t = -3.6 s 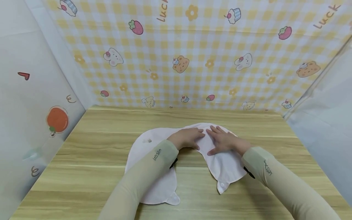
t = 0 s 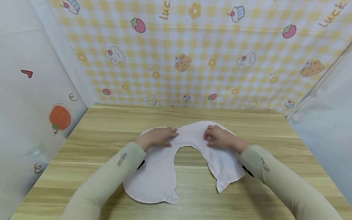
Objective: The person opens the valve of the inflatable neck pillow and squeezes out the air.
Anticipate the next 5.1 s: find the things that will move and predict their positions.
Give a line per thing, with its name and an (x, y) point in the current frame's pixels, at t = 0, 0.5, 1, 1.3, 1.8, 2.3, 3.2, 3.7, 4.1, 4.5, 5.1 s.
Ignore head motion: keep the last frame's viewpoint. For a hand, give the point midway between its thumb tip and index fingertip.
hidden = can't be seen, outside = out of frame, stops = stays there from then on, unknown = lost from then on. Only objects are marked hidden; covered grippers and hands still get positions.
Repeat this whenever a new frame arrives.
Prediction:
right hand: (205, 144) (199, 138) (197, 138) (194, 138) (191, 137) (188, 138) (181, 137) (176, 139) (172, 139) (170, 139) unknown

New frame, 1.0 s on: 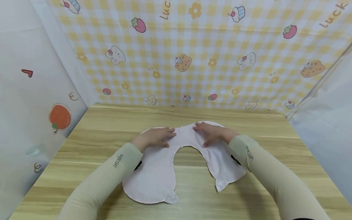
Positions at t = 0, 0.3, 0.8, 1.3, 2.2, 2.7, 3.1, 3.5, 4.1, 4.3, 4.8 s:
left hand: (170, 141) (170, 141) (170, 141) (170, 141) (166, 142) (161, 143) (161, 143) (161, 143) (156, 143) stops
right hand: (197, 138) (195, 138) (191, 137) (188, 138) (181, 137) (176, 139) (172, 139) (170, 139) unknown

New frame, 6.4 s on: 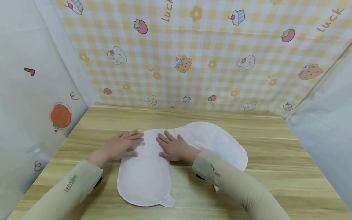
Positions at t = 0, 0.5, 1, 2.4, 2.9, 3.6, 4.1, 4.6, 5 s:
left hand: (138, 148) (137, 148) (133, 185) (138, 175) (137, 174) (137, 175) (134, 171) (147, 142) (153, 141)
right hand: (154, 147) (144, 157) (155, 184) (152, 169) (150, 163) (141, 152) (145, 146) (169, 135) (163, 137)

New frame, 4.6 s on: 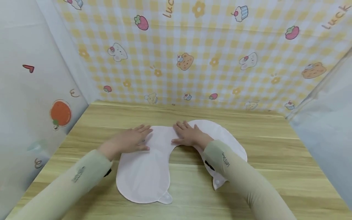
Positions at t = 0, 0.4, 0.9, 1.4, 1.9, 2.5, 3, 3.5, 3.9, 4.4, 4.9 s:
pink inflatable neck pillow: (181, 136) (182, 136) (181, 136) (182, 136) (182, 136) (182, 136) (182, 133) (184, 131) stops
left hand: (147, 140) (153, 140) (150, 139) (150, 138) (148, 139) (149, 145) (150, 140) (147, 139) (144, 141) (144, 140) (149, 133)
right hand: (169, 133) (164, 135) (180, 131) (193, 133) (201, 134) (207, 151) (209, 149) (209, 149) (204, 143) (205, 144) (205, 134)

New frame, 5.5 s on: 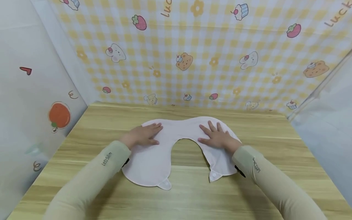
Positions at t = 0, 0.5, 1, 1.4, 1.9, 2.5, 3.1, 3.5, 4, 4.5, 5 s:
left hand: (158, 136) (146, 135) (166, 136) (156, 136) (142, 138) (135, 157) (146, 168) (140, 159) (140, 159) (141, 156) (146, 148)
right hand: (198, 132) (203, 130) (196, 131) (208, 134) (220, 139) (215, 155) (220, 155) (223, 154) (218, 158) (219, 156) (221, 152)

